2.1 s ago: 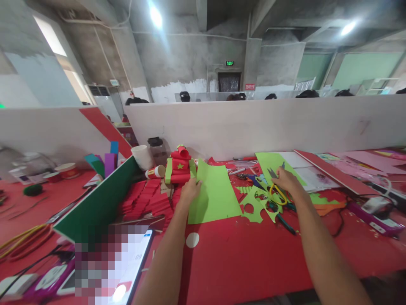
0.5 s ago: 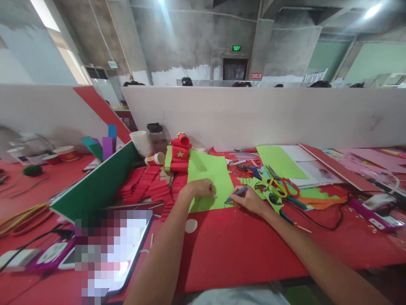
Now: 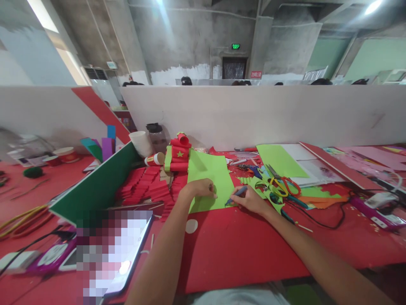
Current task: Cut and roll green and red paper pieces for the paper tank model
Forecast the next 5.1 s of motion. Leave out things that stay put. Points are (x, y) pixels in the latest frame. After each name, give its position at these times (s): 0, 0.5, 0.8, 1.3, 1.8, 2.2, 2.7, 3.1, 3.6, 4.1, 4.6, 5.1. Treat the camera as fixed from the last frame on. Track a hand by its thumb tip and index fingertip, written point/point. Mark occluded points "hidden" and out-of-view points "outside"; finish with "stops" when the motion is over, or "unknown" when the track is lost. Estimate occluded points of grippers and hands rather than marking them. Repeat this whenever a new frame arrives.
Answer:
dark blue-gray marker pen: (237, 194) (241, 183) (234, 183) (226, 169) (209, 184) (213, 194) (211, 195) (212, 197) stops
left hand: (216, 199)/(211, 196) (209, 193)/(208, 190) (218, 180)/(224, 170) (235, 183)/(227, 189) (221, 184)/(219, 186) (219, 192)/(221, 190) (217, 195)/(220, 191) (217, 196)/(221, 192) (218, 196)/(221, 194) (218, 195)/(221, 194) (219, 197)/(222, 196) (218, 198)/(221, 198)
right hand: (232, 198)/(233, 201) (235, 184)/(237, 187) (233, 182)/(231, 179) (225, 174)/(227, 179) (228, 176)/(227, 180) (229, 181)/(228, 183) (231, 179)/(228, 182) stops

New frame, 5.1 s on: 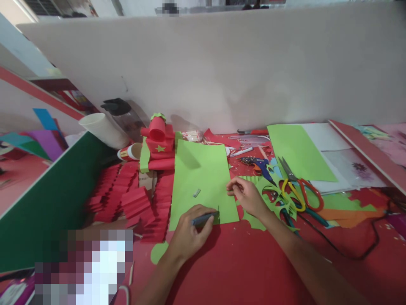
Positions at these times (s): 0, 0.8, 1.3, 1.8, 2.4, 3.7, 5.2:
dark blue-gray marker pen: (205, 219) (204, 220) (205, 205) (205, 207) (204, 207) (205, 201) (204, 203)
left hand: (212, 217)/(217, 214) (213, 219)/(217, 217) (212, 204)/(215, 201) (212, 205)/(215, 202) (212, 205)/(216, 202) (213, 200)/(216, 198) (213, 202)/(216, 199)

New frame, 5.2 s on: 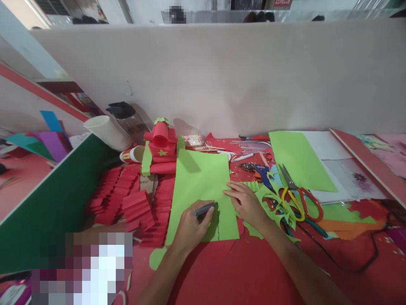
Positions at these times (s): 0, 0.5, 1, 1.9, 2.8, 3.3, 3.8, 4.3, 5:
dark blue-gray marker pen: (204, 209) (205, 211) (205, 201) (205, 205) (194, 203) (188, 199) (188, 199) (198, 200) (203, 194)
left hand: (213, 209)/(216, 206) (213, 210)/(216, 211) (213, 201)/(215, 198) (214, 204)/(216, 205) (204, 202)/(207, 202) (195, 198)/(199, 199) (195, 198)/(199, 199) (208, 201)/(210, 198) (213, 194)/(214, 191)
right hand: (233, 197)/(222, 192) (233, 196)/(222, 192) (232, 195)/(223, 189) (233, 195)/(224, 190) (220, 194)/(225, 170) (223, 194)/(212, 178) (238, 210)/(230, 211) (222, 213)/(218, 190) (222, 213)/(221, 187)

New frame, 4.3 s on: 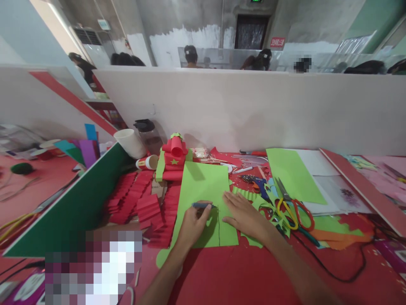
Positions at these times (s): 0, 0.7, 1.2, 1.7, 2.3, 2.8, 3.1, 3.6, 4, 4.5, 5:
light green paper sheet: (206, 201) (206, 201) (206, 201) (206, 201) (206, 201) (206, 201) (206, 201) (206, 201) (206, 201) (207, 214) (203, 222)
dark blue-gray marker pen: (203, 205) (208, 200) (208, 200) (208, 201) (207, 202) (208, 191) (208, 194) stops
left hand: (212, 206)/(213, 204) (216, 200)/(217, 198) (215, 201)/(216, 200) (215, 202)/(217, 201) (216, 203)/(217, 204) (215, 192)/(215, 194) (215, 195)/(215, 195) (216, 197)/(216, 199) (216, 197)/(216, 199) (218, 200)/(217, 206) (217, 197)/(218, 201)
right hand: (224, 219)/(220, 198) (224, 219)/(223, 195) (225, 218)/(223, 195) (225, 217)/(223, 195) (225, 217)/(223, 195) (229, 211)/(226, 195) (229, 211)/(225, 196) (229, 211)/(225, 196) (229, 212)/(225, 195) (232, 202)/(228, 189) (229, 201)/(222, 198)

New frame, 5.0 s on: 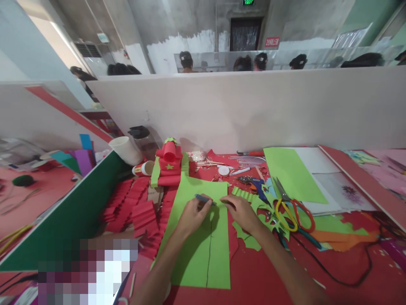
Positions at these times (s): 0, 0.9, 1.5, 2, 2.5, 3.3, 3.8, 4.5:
left hand: (212, 201)/(214, 205) (212, 204)/(213, 204) (212, 207)/(212, 208) (212, 208)/(213, 209) (211, 209)/(213, 211) (212, 198)/(212, 197) (212, 198)/(212, 199) (213, 201)/(212, 205)

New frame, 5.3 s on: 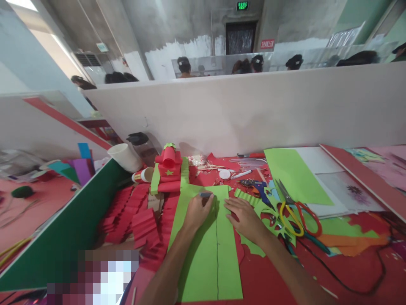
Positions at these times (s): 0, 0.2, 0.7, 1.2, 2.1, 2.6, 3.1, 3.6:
light green paper sheet: (204, 236) (204, 236) (204, 236) (204, 236) (204, 247) (210, 262) stops
right hand: (227, 215)/(222, 206) (227, 215)/(222, 206) (227, 215)/(222, 206) (228, 214)/(222, 204) (227, 206)/(223, 196) (229, 215)/(226, 202) (230, 213)/(220, 207) (230, 211)/(224, 205)

